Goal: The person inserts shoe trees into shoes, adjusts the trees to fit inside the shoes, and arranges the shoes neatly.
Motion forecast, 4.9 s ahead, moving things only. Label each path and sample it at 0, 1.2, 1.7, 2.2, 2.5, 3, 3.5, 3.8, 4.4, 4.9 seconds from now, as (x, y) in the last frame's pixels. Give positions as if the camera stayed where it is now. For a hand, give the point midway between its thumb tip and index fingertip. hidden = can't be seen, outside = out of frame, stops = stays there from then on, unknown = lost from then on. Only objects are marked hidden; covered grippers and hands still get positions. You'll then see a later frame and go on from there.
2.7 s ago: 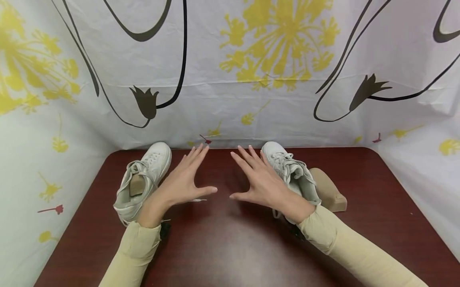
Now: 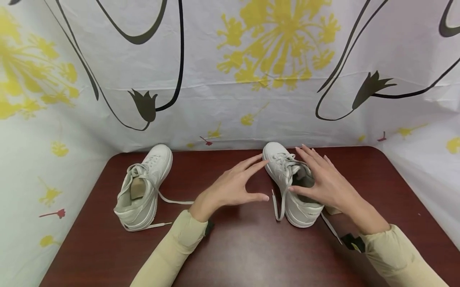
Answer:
tan foam shoe tree: (331, 196) (331, 196) (331, 196) (331, 196) (331, 187) (329, 187) (330, 184) (331, 182) (339, 185) (343, 186)
left hand: (273, 179) (297, 183) (301, 187) unknown

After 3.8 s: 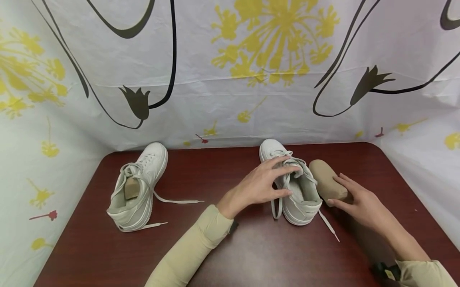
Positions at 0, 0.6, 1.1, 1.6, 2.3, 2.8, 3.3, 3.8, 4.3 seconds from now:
tan foam shoe tree: (328, 182) (336, 186) (339, 187) (345, 187) (337, 199) (332, 197) (327, 200) stops
right hand: (335, 189) (342, 191) (345, 192) (351, 193) (349, 197) (347, 197) (341, 195) (345, 196) (341, 194)

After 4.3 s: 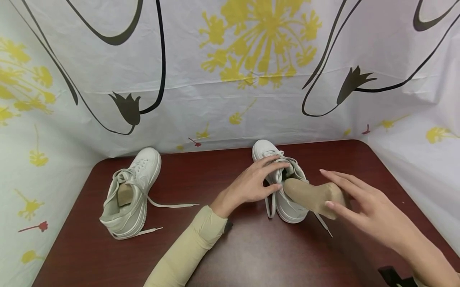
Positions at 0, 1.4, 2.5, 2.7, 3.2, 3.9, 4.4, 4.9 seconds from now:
tan foam shoe tree: (315, 197) (309, 188) (304, 185) (301, 184) (301, 185) (297, 184) stops
right hand: (330, 190) (321, 183) (310, 178) (307, 177) (309, 179) (305, 180) stops

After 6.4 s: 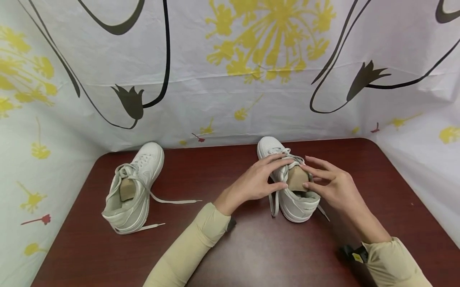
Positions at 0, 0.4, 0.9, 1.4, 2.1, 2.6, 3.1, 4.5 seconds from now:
left hand: (295, 173) (295, 172) (295, 173) (293, 173) (295, 172) (295, 172) (293, 174) (290, 184)
right hand: (307, 176) (307, 177) (306, 178) (303, 176) (305, 179) (305, 178) (308, 180) (315, 185)

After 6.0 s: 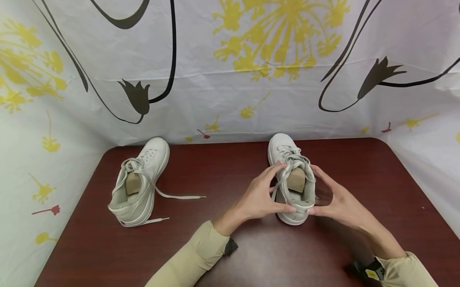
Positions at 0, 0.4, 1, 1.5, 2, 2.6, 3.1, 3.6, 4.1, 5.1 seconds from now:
white sneaker: (291, 178) (289, 177) (279, 177) (270, 178) (260, 176) (243, 177) (231, 176) (218, 176) (206, 177) (189, 177)
tan foam shoe tree: (296, 180) (293, 180) (283, 181) (272, 181) (262, 179) (244, 179) (231, 179) (218, 179) (205, 180) (187, 179)
left hand: (296, 187) (293, 185) (282, 188) (271, 187) (260, 185) (242, 185) (227, 185) (213, 185) (200, 186) (180, 185)
right hand: (312, 187) (310, 186) (299, 188) (285, 189) (274, 188) (257, 186) (243, 185) (228, 184) (215, 184) (196, 183)

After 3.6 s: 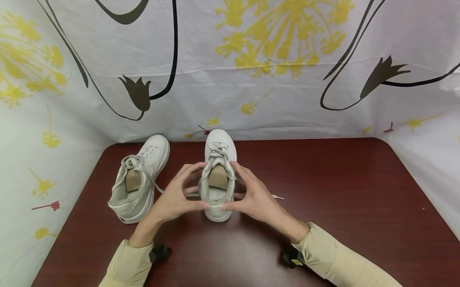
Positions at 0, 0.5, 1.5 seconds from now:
white sneaker: (218, 175) (206, 176) (189, 175)
tan foam shoe tree: (218, 177) (205, 178) (187, 177)
left hand: (213, 183) (200, 184) (180, 183)
right hand: (228, 182) (215, 183) (196, 181)

